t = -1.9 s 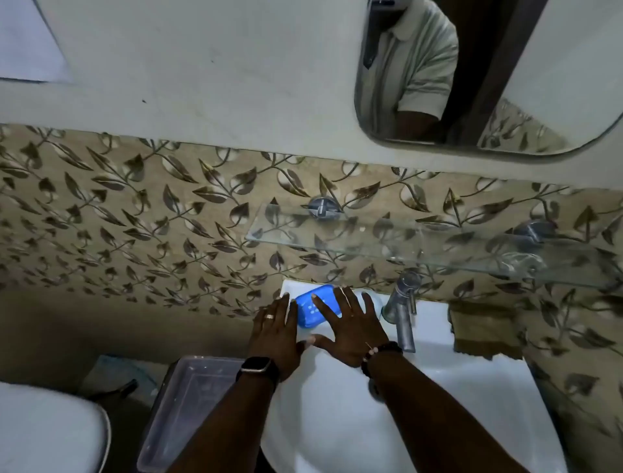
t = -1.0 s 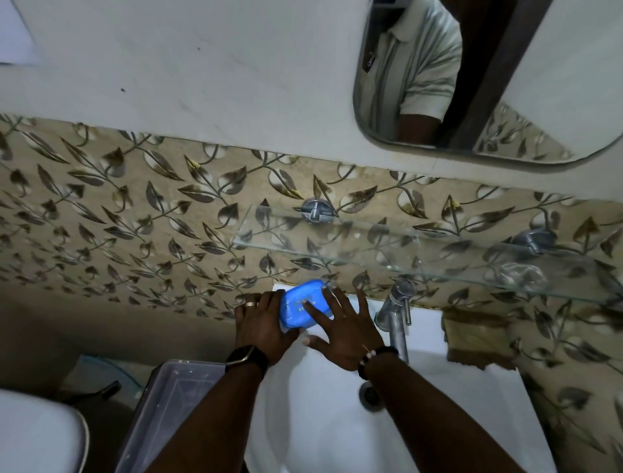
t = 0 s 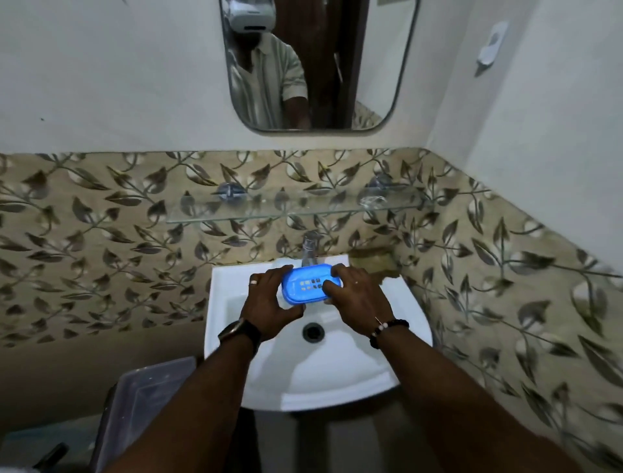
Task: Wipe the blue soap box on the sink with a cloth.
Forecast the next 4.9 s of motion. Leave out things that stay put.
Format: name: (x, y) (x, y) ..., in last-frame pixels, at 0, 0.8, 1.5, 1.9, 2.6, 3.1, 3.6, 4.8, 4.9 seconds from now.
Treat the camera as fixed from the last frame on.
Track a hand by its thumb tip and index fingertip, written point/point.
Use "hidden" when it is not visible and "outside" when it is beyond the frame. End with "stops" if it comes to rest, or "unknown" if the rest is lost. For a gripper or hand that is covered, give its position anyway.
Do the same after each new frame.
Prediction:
blue slotted soap box: (311, 284) (322, 277) (321, 280) (325, 276) (307, 274) (308, 264) (310, 263) (289, 262) (293, 260)
olive-brown cloth: (375, 263) (368, 263) (365, 263) (369, 262) (316, 278) (296, 278) (296, 282) (291, 268) (296, 269)
left hand: (302, 308)/(291, 269) (302, 280)/(300, 272) (297, 282)/(301, 281) (299, 276)/(306, 279) (290, 272)/(297, 274) (283, 267)/(293, 271) (286, 269)/(294, 271) (266, 259)/(272, 262) (268, 259)/(274, 262)
right hand: (332, 297)/(331, 287) (376, 266)/(378, 247) (373, 270)/(369, 267) (389, 245)/(382, 251) (324, 292)/(327, 273) (315, 292)/(296, 274) (317, 294)/(297, 280) (300, 279)/(309, 255) (301, 279)/(310, 260)

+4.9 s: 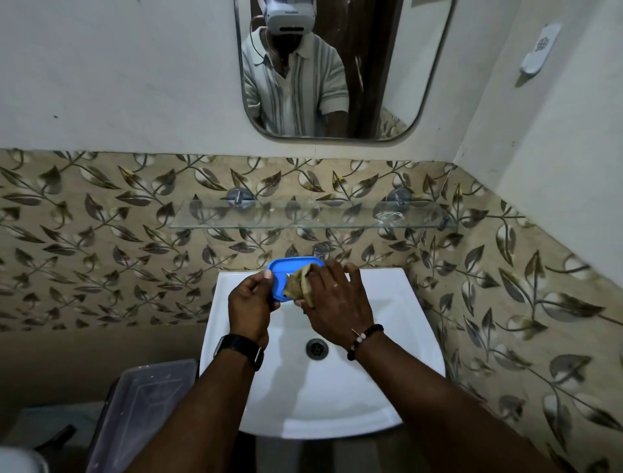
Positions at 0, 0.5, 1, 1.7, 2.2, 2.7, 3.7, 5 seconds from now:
blue slotted soap box: (295, 277) (320, 277) (308, 282) (317, 294) (328, 285) (335, 249) (333, 256) (330, 281)
olive-brown cloth: (301, 284) (305, 290) (316, 296) (342, 284) (348, 267) (365, 263) (358, 283) (355, 266)
left hand: (269, 273)/(275, 277) (292, 278)/(300, 281) (285, 273)/(292, 278) (303, 291)/(306, 292) (306, 276)/(313, 280) (308, 268)/(318, 267) (304, 260)/(311, 261) (305, 277)/(312, 280)
right hand: (302, 298)/(314, 278) (315, 305)/(304, 277) (315, 302)/(310, 285) (335, 291)/(331, 279) (363, 279)/(346, 257) (348, 260)/(355, 243) (356, 269)/(355, 259) (360, 283)/(354, 260)

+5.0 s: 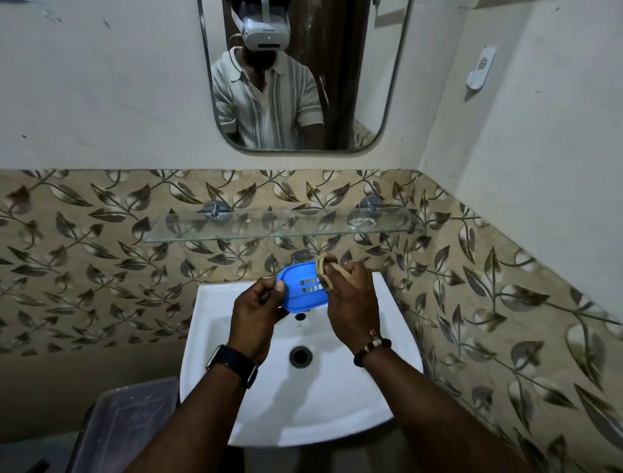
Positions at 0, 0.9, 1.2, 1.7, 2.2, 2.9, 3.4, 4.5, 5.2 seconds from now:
blue slotted soap box: (305, 286) (301, 284) (312, 284) (311, 287) (299, 291) (302, 298) (304, 293) (307, 286) (220, 295)
olive-brown cloth: (329, 270) (334, 271) (345, 295) (350, 289) (353, 289) (364, 279) (358, 291) (371, 290) (371, 290)
left hand: (281, 284)/(288, 286) (270, 281)/(278, 283) (287, 293)/(291, 283) (286, 294)/(286, 266) (271, 290)/(276, 286) (271, 299)/(277, 290) (272, 294)/(279, 285) (277, 286)/(284, 277) (190, 301)/(189, 297)
right hand: (334, 286)/(328, 265) (340, 287)/(329, 268) (350, 279)/(346, 270) (336, 284)/(346, 274) (358, 273)/(360, 266) (375, 268)/(369, 260) (369, 281)/(378, 263) (337, 265)/(336, 261) (244, 308)/(256, 305)

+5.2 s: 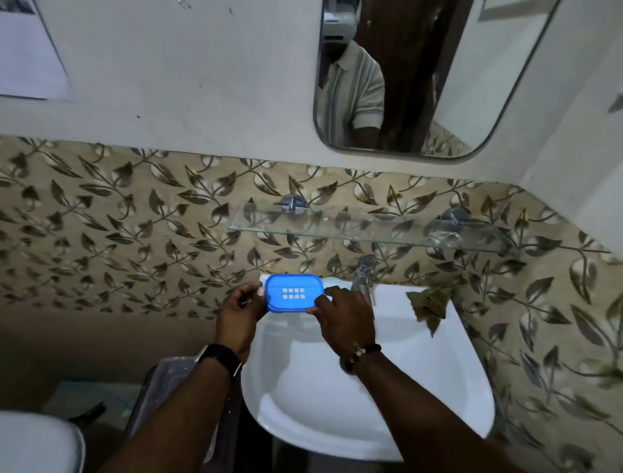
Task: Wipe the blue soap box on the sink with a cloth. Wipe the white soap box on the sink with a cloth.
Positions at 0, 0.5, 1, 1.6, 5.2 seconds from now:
olive-brown cloth: (429, 306) (429, 306) (429, 306) (429, 306) (414, 305)
white soap box with gold pattern: (335, 287) (335, 287) (335, 287) (335, 287) (360, 310)
left hand: (264, 293)/(262, 288) (276, 299)/(265, 286) (284, 298)/(264, 286) (301, 301)/(282, 282) (339, 301)/(347, 307)
right hand: (313, 308)/(325, 307) (303, 301)/(312, 301) (302, 301)/(307, 300) (317, 311)/(327, 313) (428, 302)/(428, 292)

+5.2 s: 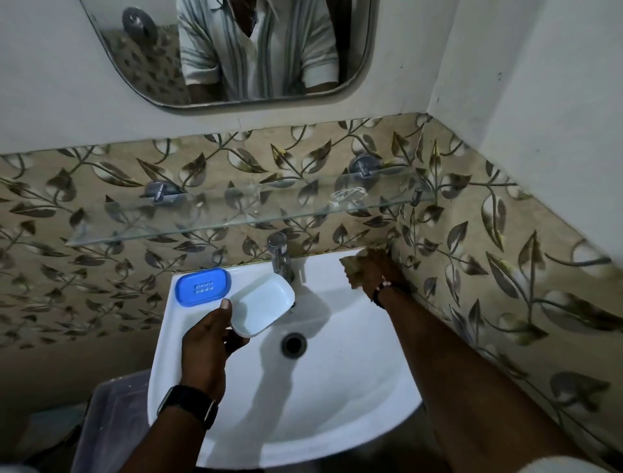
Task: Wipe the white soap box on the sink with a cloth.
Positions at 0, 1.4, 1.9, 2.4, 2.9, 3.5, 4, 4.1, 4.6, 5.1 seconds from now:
olive-brown cloth: (354, 268) (228, 309) (207, 331) (221, 309) (223, 304) (236, 326) (253, 324) (252, 331) (246, 338) (243, 327)
white soap box with gold pattern: (261, 304) (240, 328) (257, 302) (238, 297) (227, 313) (242, 314) (242, 318) (243, 320) (244, 322) (238, 319)
left hand: (228, 303)/(241, 306) (218, 311)/(231, 313) (206, 305)/(222, 315) (195, 300)/(208, 315) (195, 296)/(214, 302) (207, 299)/(222, 296) (225, 333)/(222, 338) (227, 337)/(224, 342) (238, 310)/(243, 331) (218, 297)/(245, 308)
right hand: (359, 267)/(360, 254) (247, 325)/(244, 314) (215, 360)/(223, 357) (221, 344)/(213, 330) (231, 336)/(228, 301) (235, 351)/(236, 338) (237, 356)/(253, 330) (240, 362)/(250, 343) (252, 343)/(232, 300) (251, 323)/(235, 287)

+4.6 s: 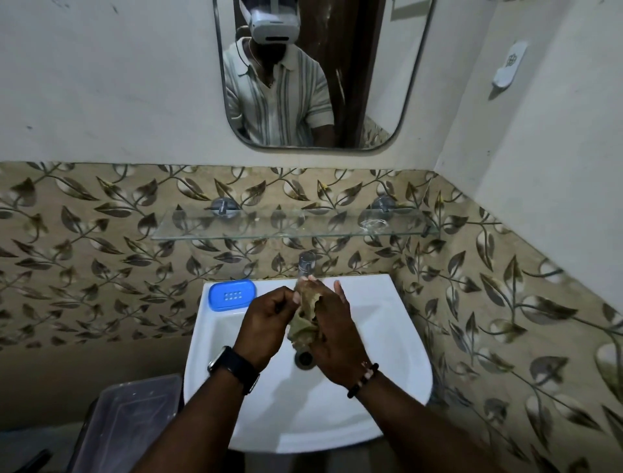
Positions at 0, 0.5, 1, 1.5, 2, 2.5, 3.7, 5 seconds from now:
olive-brown cloth: (305, 319) (306, 308) (332, 303) (327, 280) (343, 297) (356, 282) (363, 316) (389, 308)
white soap box with gold pattern: (297, 310) (296, 306) (320, 276) (319, 307) (321, 273) (320, 276) (332, 299) (318, 304)
left hand: (302, 295)/(303, 313) (296, 280)/(306, 295) (287, 281)/(303, 288) (302, 274)/(300, 291) (299, 278)/(301, 287) (290, 275)/(302, 279) (319, 317)/(310, 320) (316, 327)/(298, 285)
right hand: (306, 325)/(297, 287) (312, 306)/(300, 278) (344, 274)/(325, 270) (324, 287)/(314, 275) (353, 265)/(334, 265) (347, 276)/(348, 257) (349, 272)/(341, 286) (392, 283)/(379, 291)

